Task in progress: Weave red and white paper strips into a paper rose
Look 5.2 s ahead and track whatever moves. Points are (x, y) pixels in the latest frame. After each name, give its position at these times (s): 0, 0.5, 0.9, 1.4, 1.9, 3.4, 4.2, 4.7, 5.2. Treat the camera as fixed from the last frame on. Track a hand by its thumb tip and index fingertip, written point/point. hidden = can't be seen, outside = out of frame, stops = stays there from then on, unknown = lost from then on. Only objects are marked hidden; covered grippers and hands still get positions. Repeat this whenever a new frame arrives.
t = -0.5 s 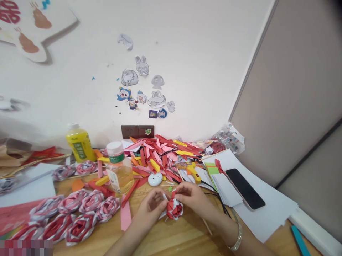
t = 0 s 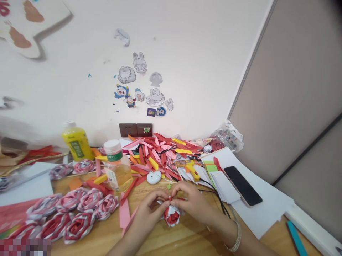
red and white woven paper rose: (172, 215) (172, 219) (172, 224) (173, 220) (174, 225) (174, 220) (171, 221) (169, 218) (171, 207)
left hand: (171, 201)/(168, 202) (173, 204)/(169, 207) (176, 205)/(170, 206) (174, 207)/(170, 207) (174, 212)/(170, 213) (172, 201)/(166, 206) (170, 197)/(165, 204) (168, 194)/(163, 201) (166, 193)/(164, 199)
right hand: (170, 203)/(171, 199) (169, 208)/(171, 205) (170, 209)/(175, 206) (173, 206)/(175, 208) (173, 211)/(174, 212) (171, 209)/(167, 220) (168, 211)/(163, 214) (168, 212)/(162, 214) (172, 192)/(171, 194)

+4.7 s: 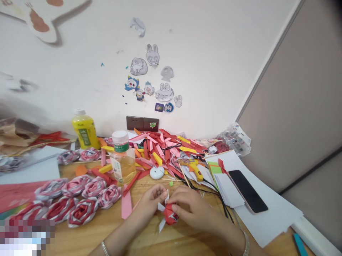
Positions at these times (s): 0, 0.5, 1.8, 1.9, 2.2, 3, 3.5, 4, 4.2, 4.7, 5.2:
red and white woven paper rose: (170, 214) (173, 204) (175, 195) (175, 195) (174, 204) (176, 210) (172, 214) (173, 215) (174, 215) (174, 220) (173, 220)
left hand: (171, 190)/(165, 197) (169, 189)/(166, 194) (168, 200)/(175, 196) (169, 199)/(173, 197) (170, 198)/(170, 200) (172, 197)/(171, 199) (175, 198)/(170, 201) (174, 200)/(170, 205) (175, 205)/(172, 205) (175, 199)/(171, 204) (175, 201)/(166, 203)
right hand: (170, 208)/(164, 209) (175, 189)/(174, 191) (179, 192)/(178, 191) (178, 193)/(177, 192) (176, 198)/(175, 198) (173, 194)/(176, 196) (170, 200)/(174, 199) (173, 202)/(173, 202) (173, 203)/(173, 203) (172, 206)/(171, 209) (172, 208)/(169, 208)

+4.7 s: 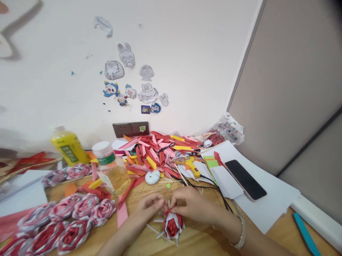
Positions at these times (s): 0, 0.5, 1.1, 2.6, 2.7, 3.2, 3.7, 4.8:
red and white woven paper rose: (173, 225) (172, 225) (169, 221) (176, 202) (177, 205) (178, 207) (177, 209) (176, 206)
left hand: (171, 204)/(169, 209) (171, 206)/(165, 209) (169, 202)/(163, 205) (170, 203)/(170, 212) (169, 204)/(170, 215) (167, 207)/(169, 218) (166, 206)/(167, 218) (169, 202)/(169, 212)
right hand: (170, 211)/(169, 214) (170, 213)/(167, 214) (167, 216)/(167, 219) (171, 201)/(168, 201) (172, 202)/(168, 203) (173, 204)/(169, 206) (172, 206)/(168, 206) (169, 209)/(167, 199)

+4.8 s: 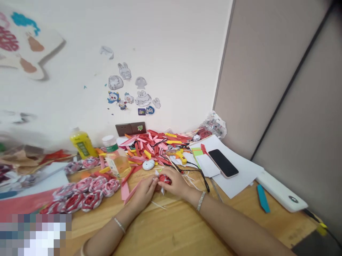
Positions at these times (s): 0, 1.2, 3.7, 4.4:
red and white woven paper rose: (164, 181) (162, 179) (157, 180) (159, 180)
long wooden stick: (190, 182) (190, 182) (179, 175) (178, 174)
left hand: (159, 177)/(159, 186) (159, 185)/(160, 190) (161, 183)/(156, 170) (165, 183)/(164, 174)
right hand: (158, 182)/(157, 175) (157, 178)/(157, 174) (173, 171)/(171, 174) (169, 175)/(164, 175)

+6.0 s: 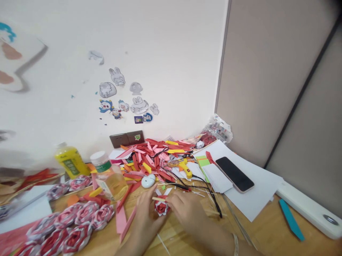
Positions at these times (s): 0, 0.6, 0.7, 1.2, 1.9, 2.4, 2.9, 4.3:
red and white woven paper rose: (161, 208) (158, 210) (154, 210) (152, 208) (176, 207) (177, 211) (177, 211) (177, 207)
long wooden stick: (184, 206) (184, 209) (178, 212) (182, 212) (206, 205) (206, 207) (205, 205) (203, 206)
left hand: (165, 205)/(157, 186) (158, 210)/(151, 192) (155, 208)/(149, 193) (150, 207)/(147, 184) (178, 207)/(167, 186) (180, 208)/(171, 188) stops
right hand: (169, 202)/(167, 205) (167, 208)/(165, 216) (163, 214)/(160, 217) (166, 213)/(160, 212) (181, 199)/(182, 205) (183, 201)/(182, 209) (182, 202)/(182, 208) (179, 201)/(182, 203)

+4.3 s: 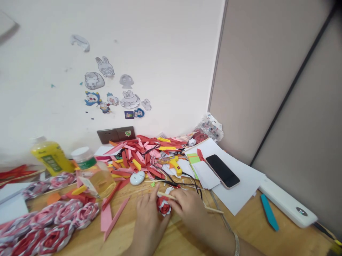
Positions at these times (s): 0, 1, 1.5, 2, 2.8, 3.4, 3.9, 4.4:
left hand: (165, 206)/(159, 186) (166, 205)/(158, 185) (166, 204)/(159, 185) (164, 207)/(162, 195) (163, 207)/(159, 186) stops

